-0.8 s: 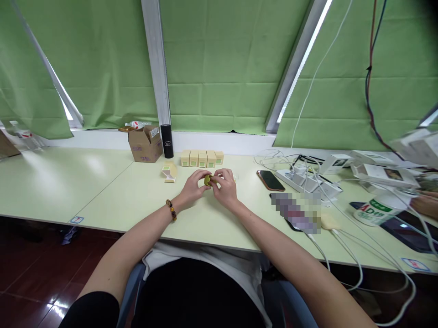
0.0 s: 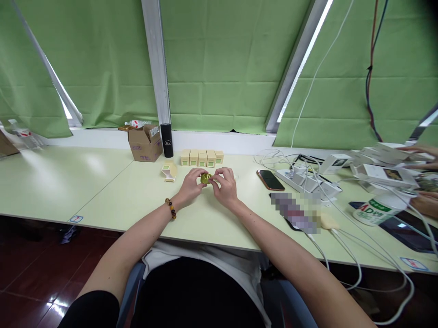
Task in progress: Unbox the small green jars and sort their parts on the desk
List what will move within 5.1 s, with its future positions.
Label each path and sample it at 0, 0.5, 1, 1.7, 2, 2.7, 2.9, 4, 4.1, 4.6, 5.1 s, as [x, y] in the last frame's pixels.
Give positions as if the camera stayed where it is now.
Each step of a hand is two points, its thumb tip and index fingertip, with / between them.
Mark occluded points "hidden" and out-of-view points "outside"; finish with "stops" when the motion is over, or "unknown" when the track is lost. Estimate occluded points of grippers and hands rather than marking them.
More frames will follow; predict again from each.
green jar lid: [204, 179] [199, 171] [190, 164] [186, 163] [190, 169] [189, 175] stops
left hand: [207, 183]/[208, 175] [201, 176]/[199, 166] [186, 160]/[192, 166] [188, 161]/[188, 166] [189, 172]/[191, 175] [185, 177]/[186, 176] [185, 178]/[185, 173] [203, 191]/[205, 191] [203, 191]/[205, 191] stops
right hand: [212, 178]/[209, 181] [218, 173]/[215, 176] [212, 175]/[209, 177] [211, 178]/[207, 178] [228, 173]/[225, 174] [222, 178]/[219, 179] [220, 180]/[217, 182] [221, 165]/[219, 159] [217, 164]/[216, 159] stops

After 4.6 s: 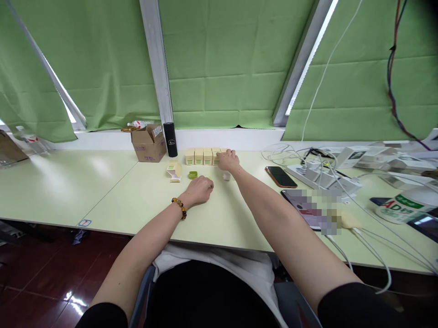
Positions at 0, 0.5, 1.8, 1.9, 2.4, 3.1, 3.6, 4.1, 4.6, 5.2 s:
small pale yellow carton: [216, 157] [217, 162] [213, 187] [213, 187] [214, 186] [219, 179] [228, 175] [222, 176] [221, 178] [221, 180]
left hand: [211, 188]/[212, 190] [210, 187]/[211, 190] [200, 184]/[209, 176] [201, 183]/[208, 177] [205, 188]/[210, 171] [218, 188]/[211, 178] [209, 171]/[210, 175] [221, 185]/[214, 170] [215, 181]/[214, 177] [216, 184]/[217, 180]
right hand: [219, 164]/[219, 156] [221, 164]/[220, 157] [216, 198]/[215, 175] [218, 195]/[216, 176] [222, 193]/[220, 179] [218, 187]/[222, 173] [233, 174]/[228, 168] [221, 184]/[226, 167] stops

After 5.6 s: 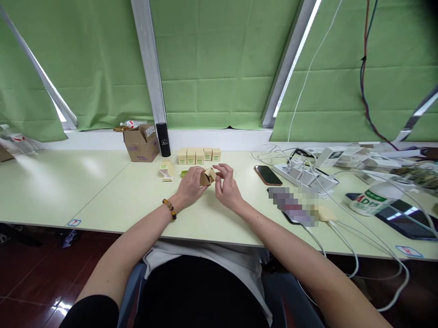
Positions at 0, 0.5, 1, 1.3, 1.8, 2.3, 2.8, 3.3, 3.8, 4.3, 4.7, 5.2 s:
small pale yellow carton: [208, 178] [209, 176] [207, 176] [207, 176] [207, 178] [207, 177] [204, 170] [192, 164] [192, 164] [198, 168] [206, 169] [209, 168]
green jar lid: hidden hidden hidden hidden hidden [213, 175] [219, 173] [210, 184] [205, 192] stops
clear jar base: hidden hidden hidden hidden hidden hidden [215, 174] [207, 189] [205, 197] stops
left hand: [208, 183]/[206, 172] [210, 183]/[210, 170] [209, 182]/[210, 166] [208, 182]/[208, 165] [209, 182]/[211, 168] [207, 181]/[211, 169] [200, 177]/[204, 163] [193, 168]/[188, 154] [191, 165]/[184, 152] [191, 164]/[192, 158] [197, 167]/[201, 160] [206, 177]/[205, 162]
right hand: [217, 177]/[218, 165] [232, 169]/[225, 159] [218, 180]/[206, 174] [221, 175]/[212, 170] [212, 177]/[212, 177] [215, 173]/[218, 177] [225, 166]/[227, 171] [211, 177]/[213, 181] [207, 188]/[207, 189] [209, 178]/[208, 176] [209, 176]/[206, 176] [212, 173]/[211, 172]

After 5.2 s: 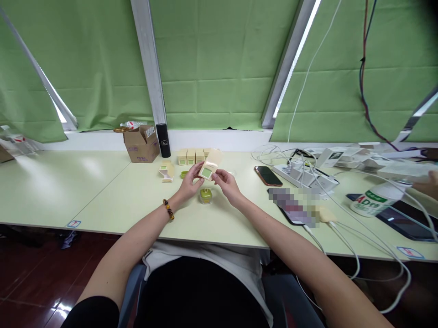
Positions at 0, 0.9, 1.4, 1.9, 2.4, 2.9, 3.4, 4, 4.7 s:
small pale yellow carton: [209, 169] [208, 169] [208, 170] [207, 170] [211, 167] [210, 168] [216, 164] [210, 178] [155, 149]
left hand: [206, 178]/[205, 163] [204, 180]/[204, 165] [208, 183]/[206, 164] [209, 179]/[205, 164] [204, 174]/[205, 164] [204, 176]/[203, 163] [203, 173]/[201, 165] [200, 174]/[203, 171] [152, 152]/[151, 152]
right hand: [212, 173]/[211, 172] [210, 176]/[209, 172] [212, 174]/[210, 172] [213, 173]/[213, 173] [212, 174]/[209, 172] [215, 171]/[214, 172] [220, 170]/[220, 170] [220, 176]/[217, 169] [220, 174]/[221, 169]

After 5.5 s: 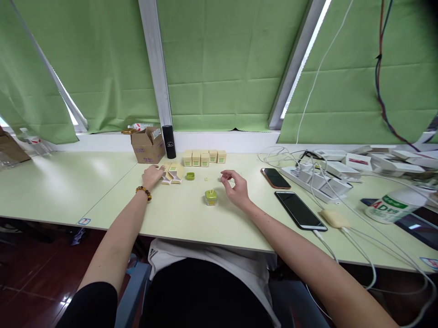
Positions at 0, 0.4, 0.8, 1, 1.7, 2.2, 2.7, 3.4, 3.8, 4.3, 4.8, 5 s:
green jar lid: [211, 194] [211, 194] [211, 194] [211, 194] [212, 171] [214, 175] [213, 175] [214, 178] [212, 176] [213, 175] [224, 170] [227, 169]
clear jar base: [211, 200] [211, 200] [211, 200] [211, 200] [215, 177] [216, 179] [216, 180] [219, 179] [217, 177] [215, 179] [226, 175] [228, 174]
left hand: [164, 168]/[159, 168] [181, 175]/[179, 168] [184, 174]/[183, 164] [200, 189]/[204, 174] [217, 176]/[214, 171] [211, 175]/[217, 177] [215, 183]/[212, 170] [210, 183]/[211, 168] [211, 182]/[212, 169] [214, 181]/[210, 173] [210, 176]/[211, 175] [209, 174]/[210, 175]
right hand: [222, 177]/[221, 174] [222, 178]/[220, 175] [222, 179]/[220, 176] [223, 182]/[219, 177] [222, 182]/[221, 172] [211, 186]/[219, 171] [220, 178]/[218, 173] [218, 183]/[220, 174] [215, 183]/[222, 172] [213, 184]/[219, 172] [233, 170]/[218, 176] [234, 169]/[219, 176]

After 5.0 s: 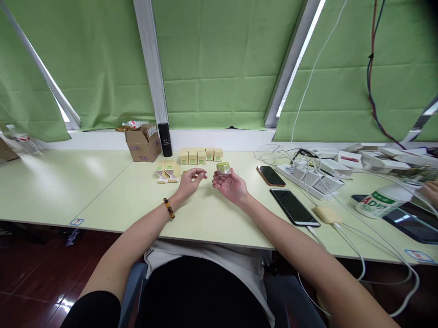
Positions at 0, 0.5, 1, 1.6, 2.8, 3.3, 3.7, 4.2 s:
green jar lid: [222, 167] [207, 173] [206, 178] [195, 170] stops
clear jar base: [224, 172] [209, 180] [210, 182] [219, 173] [241, 173] [238, 174] stops
left hand: [205, 172]/[206, 173] [207, 175]/[207, 168] [205, 174]/[205, 177] [192, 163]/[191, 168] stops
right hand: [230, 167]/[215, 175] [209, 183]/[212, 175] [206, 186]/[208, 176] [218, 177]/[222, 167] [240, 178]/[240, 166] [238, 178]/[235, 172] [240, 176]/[234, 171] [237, 174]/[232, 173]

